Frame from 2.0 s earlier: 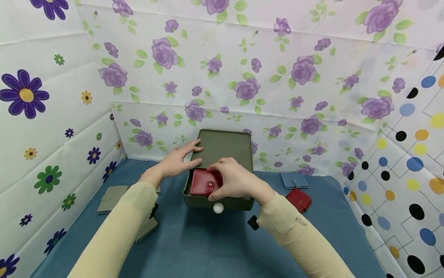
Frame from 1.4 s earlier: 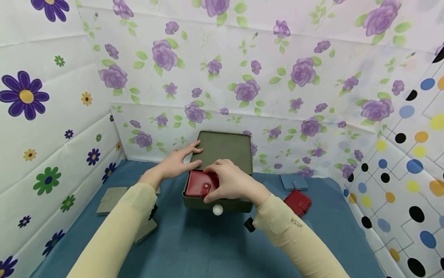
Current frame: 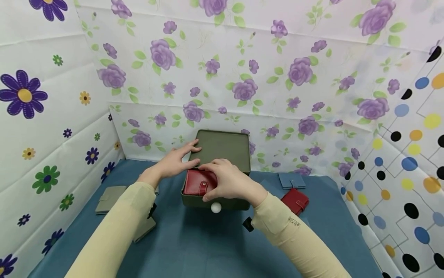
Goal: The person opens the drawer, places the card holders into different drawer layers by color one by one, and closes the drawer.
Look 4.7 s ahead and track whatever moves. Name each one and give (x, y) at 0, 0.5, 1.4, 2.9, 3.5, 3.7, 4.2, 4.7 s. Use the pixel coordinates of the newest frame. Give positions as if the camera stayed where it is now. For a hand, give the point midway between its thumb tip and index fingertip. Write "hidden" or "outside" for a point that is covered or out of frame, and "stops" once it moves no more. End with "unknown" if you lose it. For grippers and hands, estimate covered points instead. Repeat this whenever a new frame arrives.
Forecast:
right hand: (199, 182) (199, 183) (199, 184) (211, 174) (234, 168) (241, 168) (256, 170) (273, 178)

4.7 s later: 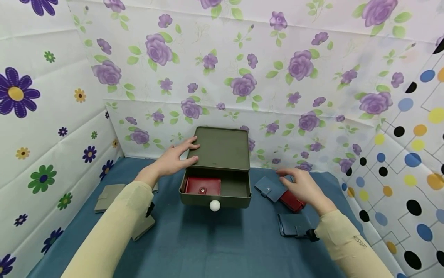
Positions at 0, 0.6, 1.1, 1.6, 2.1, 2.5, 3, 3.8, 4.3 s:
red card holder with strap: (292, 201) (292, 201) (292, 200) (293, 201) (293, 202) (299, 206) (310, 208) (315, 208) (317, 202)
right hand: (273, 175) (291, 190) (293, 194) (291, 197) (292, 199) (300, 201) (309, 204) (314, 204) (312, 198)

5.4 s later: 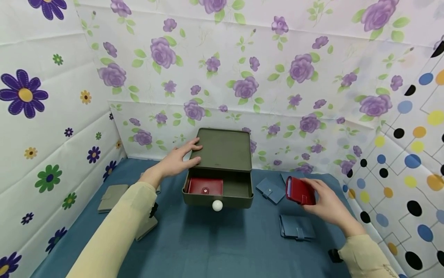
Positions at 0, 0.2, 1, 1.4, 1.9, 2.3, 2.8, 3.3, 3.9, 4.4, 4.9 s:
red card holder with strap: (300, 191) (298, 190) (293, 189) (285, 188) (278, 186) (263, 181) (249, 180) (238, 176) (232, 178) (234, 181) (235, 182)
right hand: (296, 191) (294, 190) (288, 189) (281, 189) (274, 186) (260, 182) (246, 182) (236, 177) (229, 180) (232, 183) (232, 184)

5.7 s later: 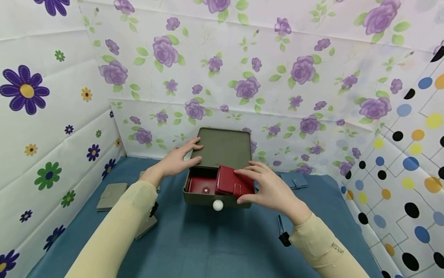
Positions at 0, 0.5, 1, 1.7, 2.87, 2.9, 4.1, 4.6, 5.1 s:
olive green drawer with white knob: (218, 197) (218, 197) (218, 197) (218, 197) (218, 195) (218, 195) (221, 174) stops
right hand: (233, 185) (233, 186) (242, 181) (234, 208) (212, 204) (212, 204) (214, 180) (214, 181) (219, 190)

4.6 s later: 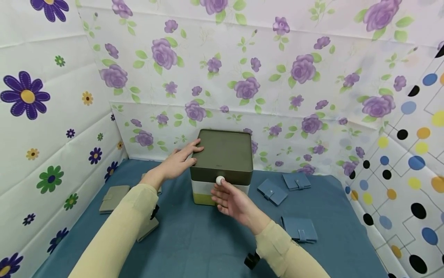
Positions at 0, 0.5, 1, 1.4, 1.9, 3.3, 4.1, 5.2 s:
white drawer with yellow knob: (210, 188) (210, 188) (210, 188) (218, 188) (217, 191) (218, 203) stops
right hand: (215, 182) (220, 191) (216, 192) (214, 192) (214, 193) (211, 213) (212, 219) (252, 235)

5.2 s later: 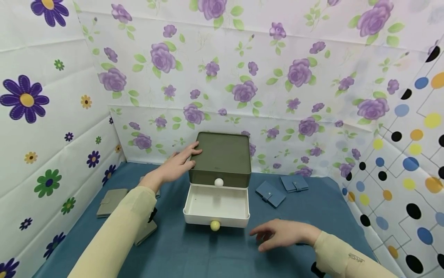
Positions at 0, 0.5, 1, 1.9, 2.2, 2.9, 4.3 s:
blue card holder: (296, 230) (296, 230) (296, 230) (294, 229) (294, 230) (291, 223) (271, 205)
right hand: (251, 238) (281, 222) (292, 231) (288, 231) (289, 231) (287, 224) (266, 206)

